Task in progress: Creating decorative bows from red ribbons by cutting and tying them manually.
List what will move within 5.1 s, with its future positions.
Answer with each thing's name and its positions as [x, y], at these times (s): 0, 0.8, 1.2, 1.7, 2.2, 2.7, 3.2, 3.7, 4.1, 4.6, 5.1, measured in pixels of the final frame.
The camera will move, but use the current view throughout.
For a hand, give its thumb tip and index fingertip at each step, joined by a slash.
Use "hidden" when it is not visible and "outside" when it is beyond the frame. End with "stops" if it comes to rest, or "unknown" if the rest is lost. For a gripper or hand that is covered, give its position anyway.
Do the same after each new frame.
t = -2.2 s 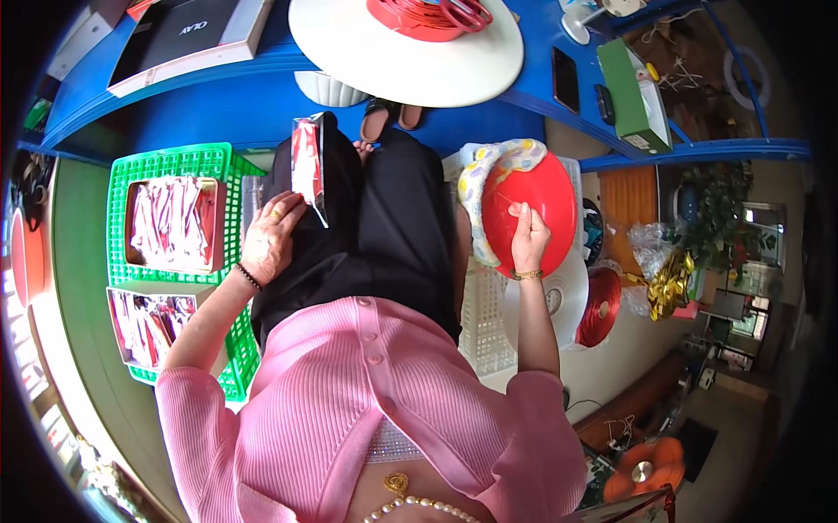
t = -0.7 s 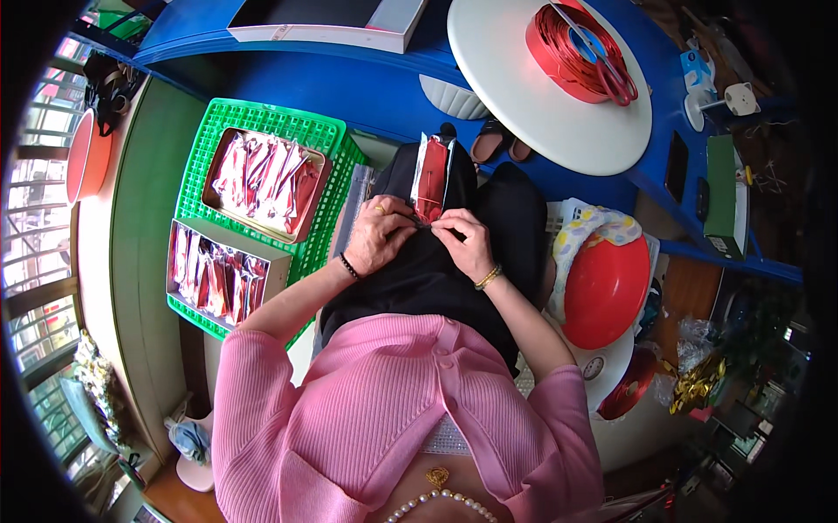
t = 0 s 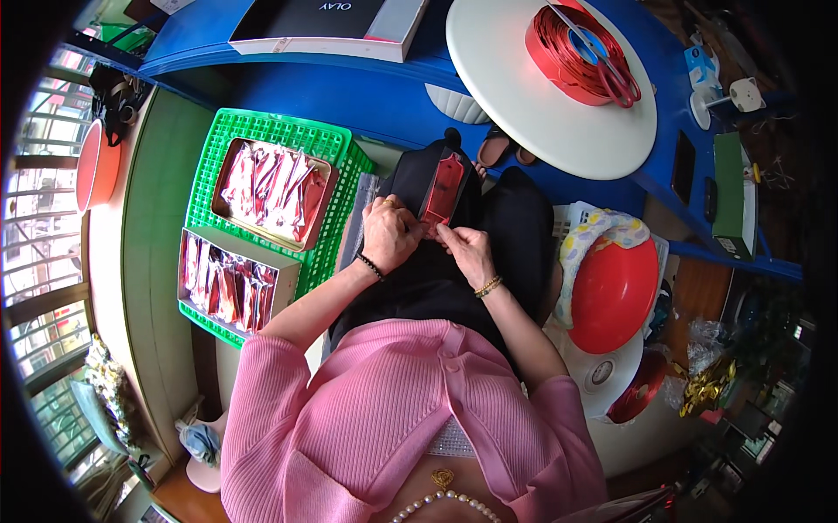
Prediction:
clear packet of folded red ribbons: [443, 194] [278, 167] hidden hidden hidden hidden hidden hidden hidden hidden hidden
red-handled scissors: [602, 61] [602, 61] [602, 61] [587, 66] [634, 133] [582, 83] [569, 47] [569, 46] [540, 27] [553, 37] [571, 50]
red ribbon roll with blue core: [574, 54] [574, 54] [574, 54] [574, 54] [587, 54] [558, 68] [594, 39] [579, 45] [577, 36] [569, 39] [571, 47]
length of red bow ribbon: hidden outside outside outside [463, 42] [396, 163] [438, 65] [459, 43] [405, 121] [405, 153] [395, 158]
left hand: [422, 228]/[413, 228] [268, 208]/[270, 197] [309, 121]/[296, 97] outside [413, 58]/[411, 62] [289, 323]/[282, 321] [441, 66]/[434, 37] [450, 47]/[449, 45] [400, 157]/[391, 132] [416, 139]/[429, 146] [403, 181]/[404, 187]
right hand: [440, 228]/[439, 242] [458, 234]/[461, 228] [625, 109]/[628, 100] [611, 97]/[616, 85] [626, 172]/[629, 165] [596, 126]/[605, 103] [581, 85]/[593, 67] [582, 87]/[595, 63] [565, 71]/[577, 51] [570, 74]/[582, 56] [585, 81]/[596, 63]

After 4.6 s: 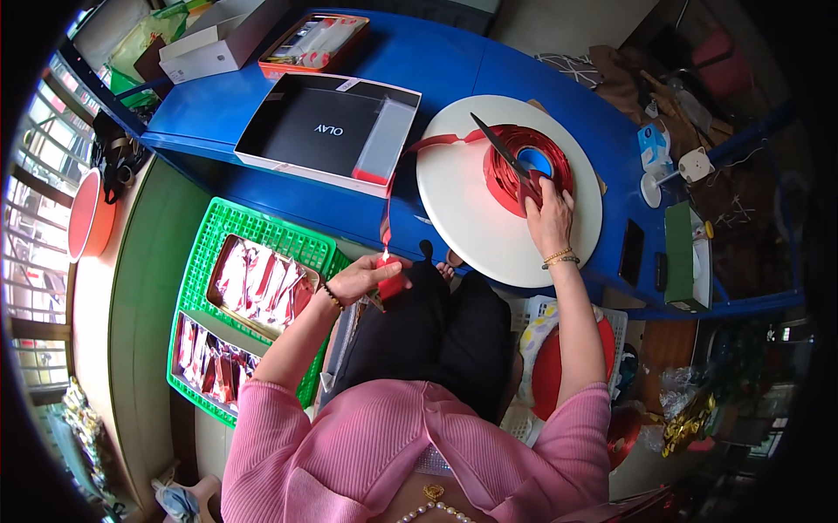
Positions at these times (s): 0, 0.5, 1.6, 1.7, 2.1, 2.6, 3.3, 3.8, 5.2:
red-handled scissors: [516, 165] [531, 173] [431, 259] [431, 262] [464, 309] [448, 286] [531, 202] [559, 180] [559, 180]
length of red bow ribbon: [389, 275] [379, 273] [411, 253] [413, 257] [397, 232] [398, 253] [387, 257] [384, 224] [395, 206]
left hand: [399, 265]/[409, 267] [386, 294]/[386, 299] [411, 234]/[421, 242] [424, 232]/[432, 237] [404, 223]/[409, 227] [409, 246]/[412, 249] [389, 247]/[393, 252] [381, 214]/[382, 227] [421, 184]/[435, 231]
right hand: [528, 198]/[540, 180] [542, 200]/[553, 182] [403, 292]/[415, 288] [410, 292]/[420, 288] [463, 330]/[456, 331] [447, 314]/[447, 314] [539, 231]/[550, 225] [510, 218]/[521, 202] [401, 306]/[426, 229]

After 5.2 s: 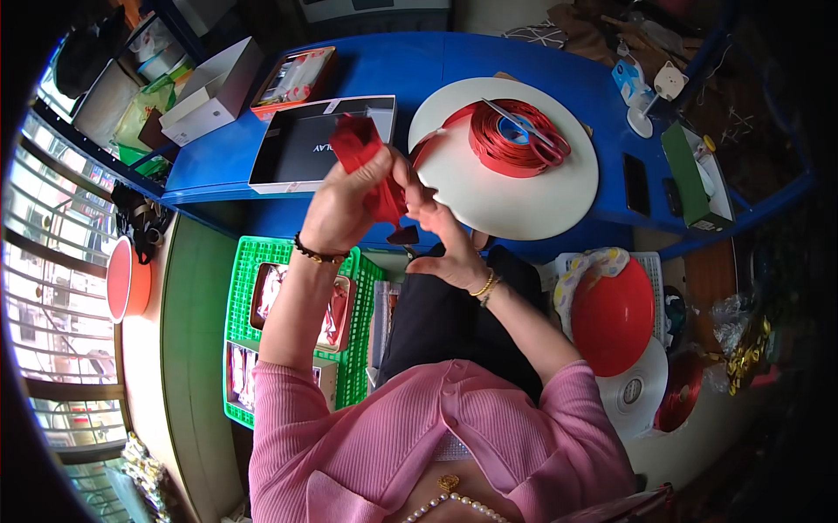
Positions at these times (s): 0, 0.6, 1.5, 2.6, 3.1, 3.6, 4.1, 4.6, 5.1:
length of red bow ribbon: [373, 177] [326, 182] [356, 168] [401, 199] [339, 187] [398, 195] [330, 185] [393, 195] [411, 212]
left hand: [379, 147]/[402, 181] [300, 115]/[317, 127] [363, 144]/[383, 168] [429, 215]/[430, 202] [293, 118]/[318, 133] [423, 218]/[418, 193] [282, 125]/[309, 130] [412, 211]/[416, 189] [433, 216]/[439, 223]
right hand: [410, 270]/[420, 202] [388, 257]/[384, 239] [399, 270]/[393, 213] [410, 199]/[407, 194] [409, 271]/[405, 255] [411, 191]/[402, 185] [405, 260]/[401, 247] [418, 188]/[408, 173] [424, 200]/[420, 183]

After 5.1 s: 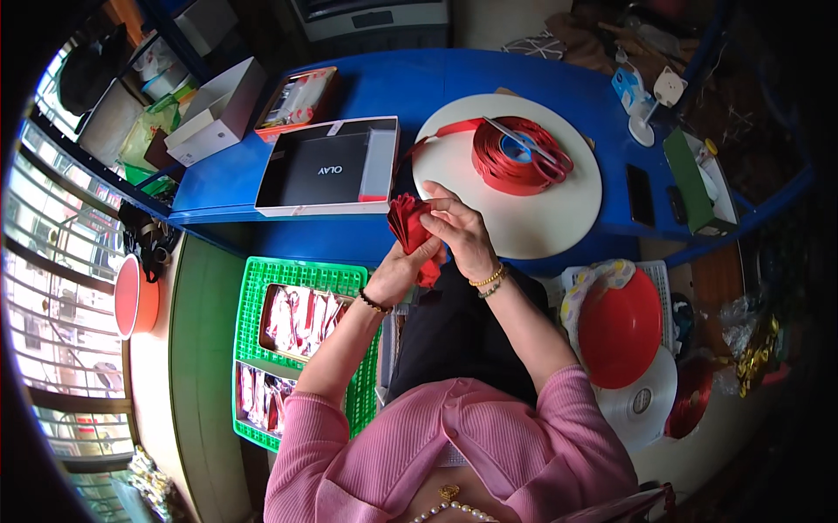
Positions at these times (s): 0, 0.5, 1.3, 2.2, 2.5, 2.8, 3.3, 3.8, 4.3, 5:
length of red bow ribbon: [414, 233] [404, 221] [462, 327] [456, 354] [456, 357] [451, 374] [445, 351] [449, 352] [443, 351] [440, 360]
left hand: [436, 236]/[442, 243] [414, 220]/[430, 233] [475, 326]/[474, 347] [461, 351]/[470, 345] [466, 352]/[473, 350] [463, 362]/[469, 362] [448, 343]/[457, 343] [457, 342]/[464, 341] [451, 341]/[455, 326] [452, 341]/[457, 341]
right hand: [426, 221]/[422, 204] [478, 254]/[458, 237] [469, 314]/[463, 295] [472, 348]/[475, 326] [459, 341]/[452, 333] [456, 350]/[452, 346] [464, 347]/[462, 337] [460, 336]/[463, 335] [456, 352]/[463, 358] [456, 335]/[463, 333]

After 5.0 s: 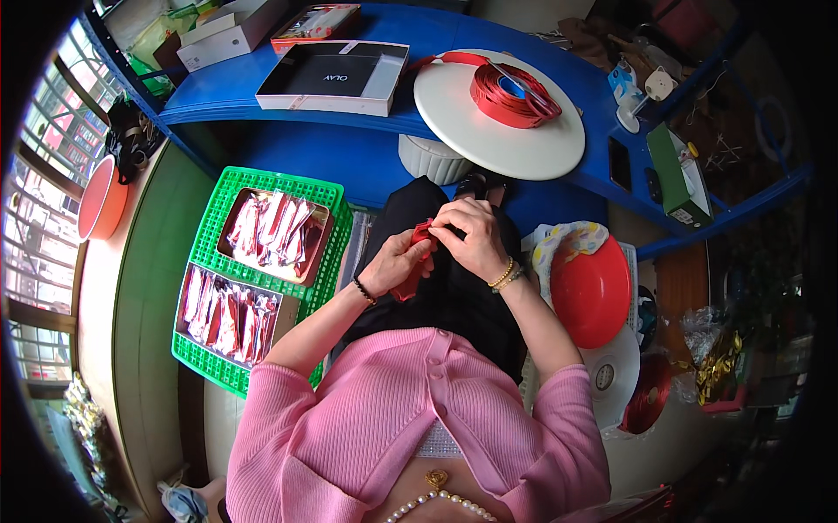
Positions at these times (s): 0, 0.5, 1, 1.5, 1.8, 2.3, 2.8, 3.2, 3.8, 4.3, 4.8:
length of red bow ribbon: [414, 259] [440, 216] [407, 276] [421, 271] [418, 282] [416, 286] [414, 287] [417, 277] [415, 288] [413, 287] [411, 253]
left hand: [429, 242]/[433, 247] [418, 222]/[419, 213] [416, 268]/[430, 237] [435, 252]/[441, 258] [430, 266]/[437, 270] [432, 271]/[436, 277] [429, 270]/[436, 273] [426, 263]/[436, 263] [429, 269]/[437, 274] [426, 268]/[433, 272] [414, 233]/[424, 233]
right hand: [437, 227]/[445, 225] [423, 204]/[441, 201] [428, 244]/[430, 237] [432, 239]/[434, 236] [432, 245]/[432, 236] [430, 253]/[424, 244] [425, 255]/[416, 243] [429, 253]/[429, 241] [433, 256]/[422, 245] [428, 260]/[417, 241] [411, 279]/[409, 266]

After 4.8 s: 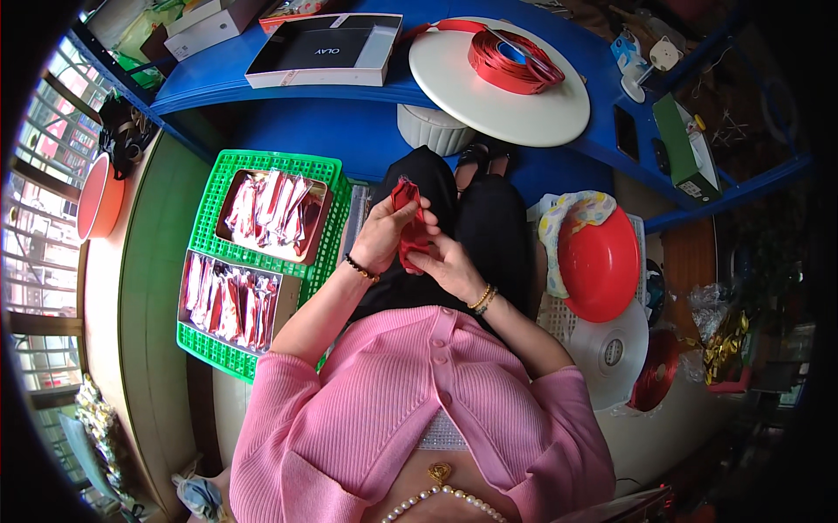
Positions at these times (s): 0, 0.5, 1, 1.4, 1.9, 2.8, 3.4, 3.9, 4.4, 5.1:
length of red bow ribbon: [411, 225] [406, 221] [428, 230] [421, 249] [422, 254] [428, 248] [414, 248] [407, 190] [421, 173] [419, 163]
left hand: [414, 203]/[424, 203] [408, 200]/[420, 199] [431, 230]/[441, 225] [432, 242]/[439, 245] [437, 246]/[444, 255] [436, 248]/[447, 254] [425, 228]/[433, 233] [407, 164]/[417, 164] [423, 153]/[434, 149] [398, 133]/[411, 131]
right hand: [412, 252]/[410, 239] [409, 260]/[410, 247] [418, 228]/[429, 199] [424, 231]/[422, 208] [428, 234]/[419, 222] [431, 232]/[428, 227] [427, 221]/[424, 199] [419, 224]/[413, 226] [430, 189]/[426, 194] [425, 179]/[439, 164]

